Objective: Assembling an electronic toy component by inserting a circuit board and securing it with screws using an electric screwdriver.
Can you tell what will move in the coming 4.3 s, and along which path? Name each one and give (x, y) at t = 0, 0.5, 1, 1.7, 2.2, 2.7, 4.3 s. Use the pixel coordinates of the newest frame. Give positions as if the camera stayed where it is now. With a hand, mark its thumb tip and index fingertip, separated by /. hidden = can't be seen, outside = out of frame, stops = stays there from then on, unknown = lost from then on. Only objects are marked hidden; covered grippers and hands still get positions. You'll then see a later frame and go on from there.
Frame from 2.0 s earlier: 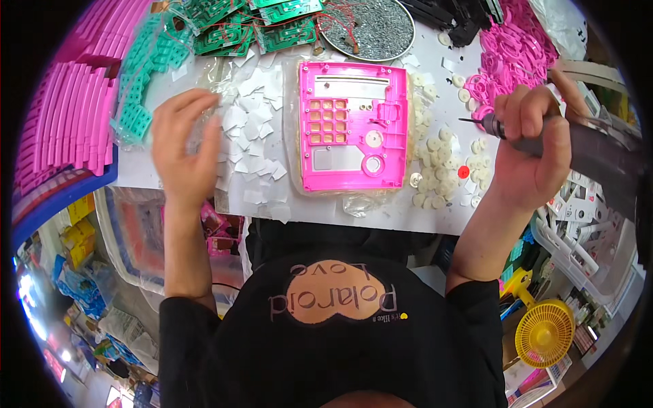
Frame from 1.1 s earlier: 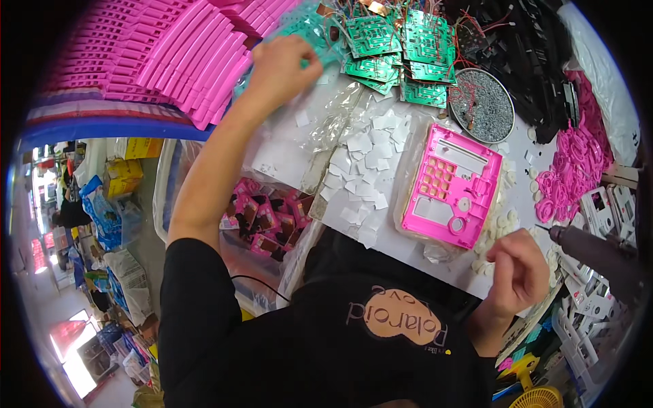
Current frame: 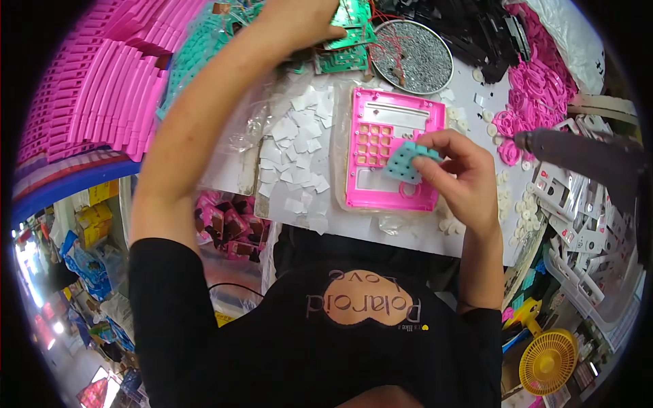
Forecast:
teal rubber keypad: (410, 163) (374, 149) stops
brown and green circuit board with wires: hidden hidden (270, 43) (287, 0) outside (326, 85) (299, 125)
left hand: (335, 24)/outside outside (250, 64)/(237, 51) (225, 87)/(214, 74) (290, 51)/(299, 39) (310, 93)/(326, 88) (285, 139)/(310, 121)
right hand: (418, 161)/(417, 145) (377, 140)/(381, 129) (380, 130)/(393, 98) outside/(322, 12) (313, 0)/(315, 21) (404, 94)/(394, 70) (355, 113)/(346, 124)

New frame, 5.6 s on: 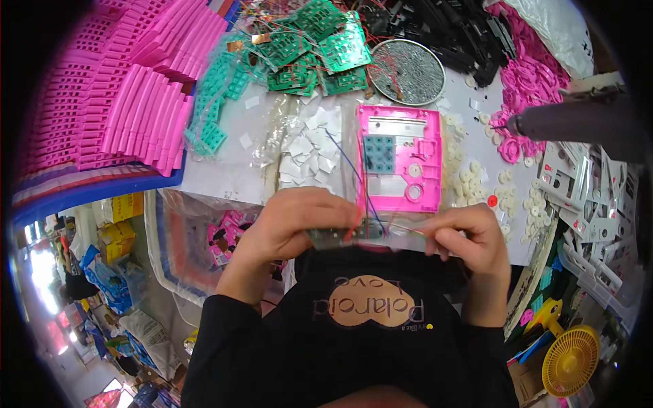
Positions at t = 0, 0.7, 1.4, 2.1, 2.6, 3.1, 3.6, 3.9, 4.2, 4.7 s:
dark gray electric screwdriver: (576, 123) (576, 123) (576, 123) (576, 123) (576, 123) (576, 123) (561, 152) (543, 203) (538, 201) (541, 194)
brown and green circuit board with wires: (349, 236) (382, 271) (385, 155) (381, 152) stops
left hand: (331, 235)/(349, 221) (366, 276)/(379, 264) (369, 234)/(385, 203) (367, 206)/(375, 169) (398, 112)/(393, 104) (417, 72)/(410, 70) (429, 118)/(425, 111) (408, 187)/(415, 182) (409, 183)/(412, 175) (422, 61)/(417, 63)
right hand: (435, 241)/(424, 223) (395, 319)/(368, 269) (382, 143)/(374, 125) (401, 122)/(403, 87) (386, 211)/(386, 165) (615, 184)/(605, 131) (524, 144)/(532, 100) (526, 218)/(526, 173) (496, 217)/(506, 173) (501, 194)/(512, 159)

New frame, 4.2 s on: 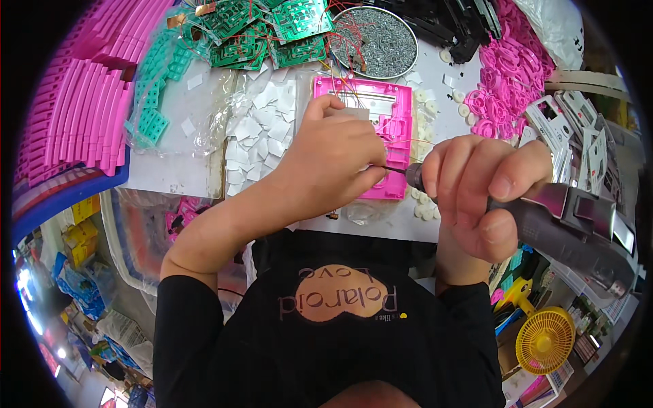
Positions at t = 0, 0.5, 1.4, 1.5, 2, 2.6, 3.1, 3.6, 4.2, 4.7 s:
dark gray electric screwdriver: (536, 216) (534, 202) (448, 172) (447, 172) (432, 184) (487, 174) (464, 131) (469, 153) (409, 137) (398, 95)
left hand: (373, 169)/(378, 161) (395, 32)/(388, 33) (325, 136)/(330, 129) (323, 148)/(331, 142) (336, 167)/(333, 161) (347, 151)/(340, 148) (333, 142)/(323, 145) (340, 150)/(338, 147) (328, 152)/(323, 136) (303, 182)/(295, 164)
right hand: (491, 242)/(507, 185) (495, 206)/(510, 162) (343, 171)/(372, 140) (341, 170)/(370, 141) (343, 197)/(371, 158) (420, 173)/(440, 130) (362, 118)/(388, 100) (426, 181)/(416, 114) (357, 150)/(353, 99) (296, 106)/(327, 93)

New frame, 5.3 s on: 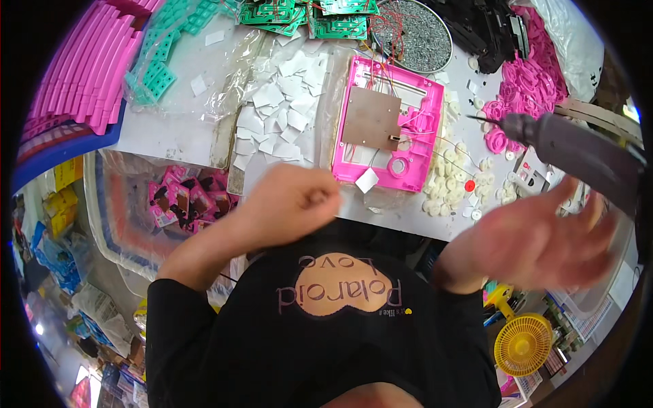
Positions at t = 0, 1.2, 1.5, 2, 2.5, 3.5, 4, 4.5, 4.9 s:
white square adhesive backing paper: (366, 181) (374, 157) hidden hidden hidden hidden hidden hidden hidden
left hand: (334, 196)/(327, 195) (359, 155)/(355, 162) (357, 165)/(351, 171) (356, 169)/(352, 171) (360, 172)/(352, 168) (356, 172)/(354, 162) (353, 171)/(351, 161) (355, 169)/(354, 165) (359, 158)/(364, 151)
right hand: (508, 200)/(583, 191) (370, 171)/(377, 141) (368, 166)/(369, 135) (369, 166)/(372, 133) (371, 168)/(374, 138) (369, 168)/(372, 137) (371, 166)/(374, 137) (376, 163)/(382, 139) (372, 164)/(376, 148)

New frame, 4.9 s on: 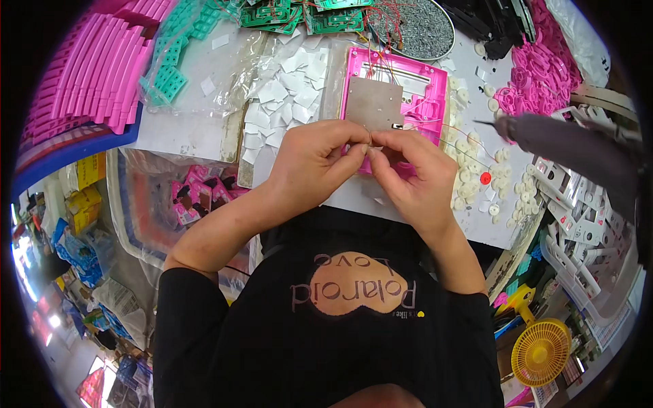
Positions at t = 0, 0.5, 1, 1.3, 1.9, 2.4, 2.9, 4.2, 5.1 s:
left hand: (361, 148)/(365, 141) (362, 131)/(365, 122) (359, 130)/(355, 123) (365, 136)/(347, 135) (356, 138)/(354, 131) (359, 142)/(360, 134) (354, 142)/(352, 136) (326, 119)/(320, 112) (334, 93)/(346, 110)
right hand: (374, 153)/(377, 137) (375, 151)/(371, 141) (380, 157)/(373, 145) (382, 156)/(374, 141) (376, 161)/(372, 149) (378, 163)/(375, 151) (381, 169)/(375, 154) (373, 177)/(364, 151) (372, 188)/(370, 147)

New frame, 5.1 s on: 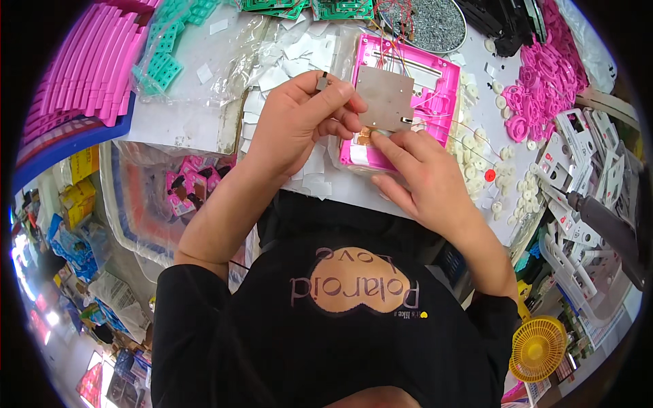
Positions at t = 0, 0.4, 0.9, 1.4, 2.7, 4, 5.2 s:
left hand: (342, 82)/(354, 100) (337, 85)/(352, 96) (386, 151)/(389, 135) (362, 186)/(373, 165) (329, 195)/(338, 168) (340, 161)/(361, 142) (339, 156)/(355, 142)
right hand: (377, 182)/(377, 140) (378, 182)/(379, 143) (399, 160)/(408, 129) (385, 172)/(381, 151) (453, 146)/(454, 135) (429, 184)/(430, 175) (420, 175)/(423, 169)

